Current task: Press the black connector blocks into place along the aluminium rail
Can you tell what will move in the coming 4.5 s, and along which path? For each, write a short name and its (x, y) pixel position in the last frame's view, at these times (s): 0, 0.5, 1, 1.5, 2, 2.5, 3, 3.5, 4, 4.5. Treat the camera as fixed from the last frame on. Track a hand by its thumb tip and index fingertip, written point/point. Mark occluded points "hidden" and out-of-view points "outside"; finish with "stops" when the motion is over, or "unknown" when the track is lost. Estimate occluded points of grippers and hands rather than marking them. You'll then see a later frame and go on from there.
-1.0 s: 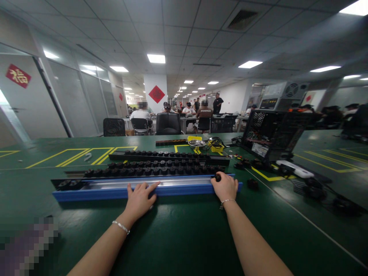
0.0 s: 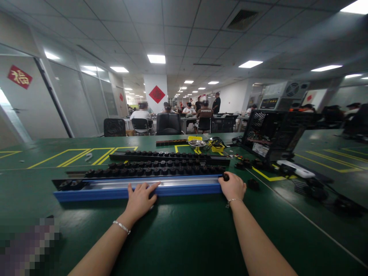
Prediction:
black connector block: (226, 177) (232, 177) (236, 177) (240, 178) (243, 177) (261, 184) (257, 182) (249, 178) hidden hidden
left hand: (154, 194)/(159, 182) (155, 194)/(159, 182) (155, 194)/(159, 182) (155, 194)/(159, 182) (155, 194)/(159, 182) (154, 194)/(158, 183) (103, 183)/(92, 181) (96, 184)/(86, 186) (96, 184)/(88, 184) (92, 184)/(85, 183)
right hand: (223, 178)/(224, 174) (228, 178)/(230, 174) (232, 177)/(235, 173) (235, 177)/(239, 174) (241, 177)/(244, 174) (255, 182)/(259, 180) (256, 183)/(260, 180) (247, 179)/(248, 173) (225, 181)/(225, 188) (226, 182)/(225, 187)

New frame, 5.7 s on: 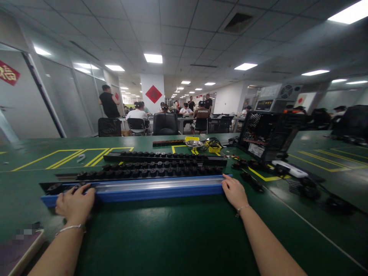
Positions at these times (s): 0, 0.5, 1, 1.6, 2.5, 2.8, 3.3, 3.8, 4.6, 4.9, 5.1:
black connector block: (77, 188) (83, 188) (89, 188) (89, 188) (96, 187) (100, 186) (104, 186) (106, 186) (114, 185) (117, 185) (121, 185)

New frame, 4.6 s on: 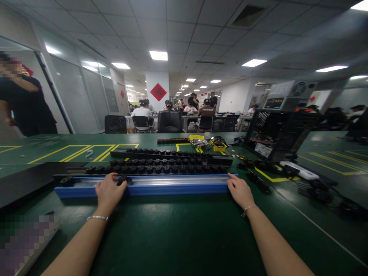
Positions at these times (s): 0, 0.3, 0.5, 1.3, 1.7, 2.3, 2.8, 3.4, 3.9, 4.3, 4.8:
black connector block: (121, 180) (124, 180) (127, 180) (132, 180) (135, 180) (140, 180) (142, 180) (145, 180) (149, 180) (150, 181) (152, 180)
left hand: (124, 180)/(116, 174) (126, 180)/(121, 175) (130, 180)/(124, 175) (133, 181)/(129, 176) (135, 181)/(131, 178) (137, 182)/(135, 179) (136, 182)/(136, 181) (140, 183)/(140, 182) (142, 185)/(143, 181) (143, 186)/(144, 182) (146, 188)/(147, 184)

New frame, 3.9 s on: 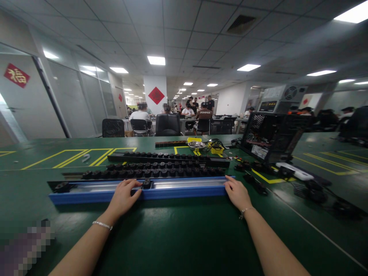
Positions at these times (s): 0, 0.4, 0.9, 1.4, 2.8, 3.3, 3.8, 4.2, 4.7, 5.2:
black connector block: (147, 184) (148, 185) (150, 184) (153, 184) (159, 183) (162, 183) (164, 183) (165, 184) (166, 183) (170, 182)
left hand: (140, 189)/(141, 186) (141, 190)/(142, 186) (143, 192)/(144, 188) (147, 194)/(148, 188) (152, 198)/(155, 187) (155, 199)/(158, 188) (157, 199)/(160, 188) (160, 195)/(161, 189) (161, 191)/(162, 188) (165, 195)/(167, 187)

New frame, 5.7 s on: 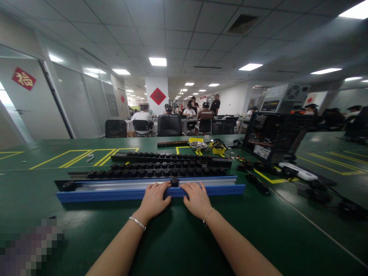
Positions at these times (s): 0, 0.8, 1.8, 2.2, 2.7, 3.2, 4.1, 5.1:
black connector block: (175, 182) (177, 181) (180, 182) (182, 182) (184, 181) (186, 181) (188, 181) (193, 182)
right hand: (185, 197)/(179, 187) (187, 198)/(180, 186) (192, 197)/(184, 186) (194, 197)/(186, 186) (195, 196)/(188, 186) (197, 195)/(190, 186) (199, 194)/(192, 186) (203, 191)/(197, 187)

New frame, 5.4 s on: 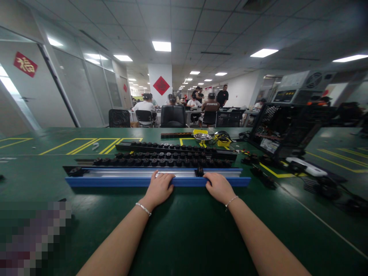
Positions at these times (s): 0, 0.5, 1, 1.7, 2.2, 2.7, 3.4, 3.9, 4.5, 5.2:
black connector block: (200, 172) (202, 173) (204, 172) (205, 172) (207, 172) (210, 172) (211, 173) (213, 172) (215, 172) (218, 172)
right hand: (208, 181)/(203, 179) (211, 180)/(206, 179) (213, 180)/(208, 179) (214, 179)/(209, 179) (215, 180)/(211, 179) (218, 179)/(214, 180) (220, 178)/(216, 180) (221, 178)/(217, 180) (223, 177)/(219, 180) (226, 177)/(223, 179)

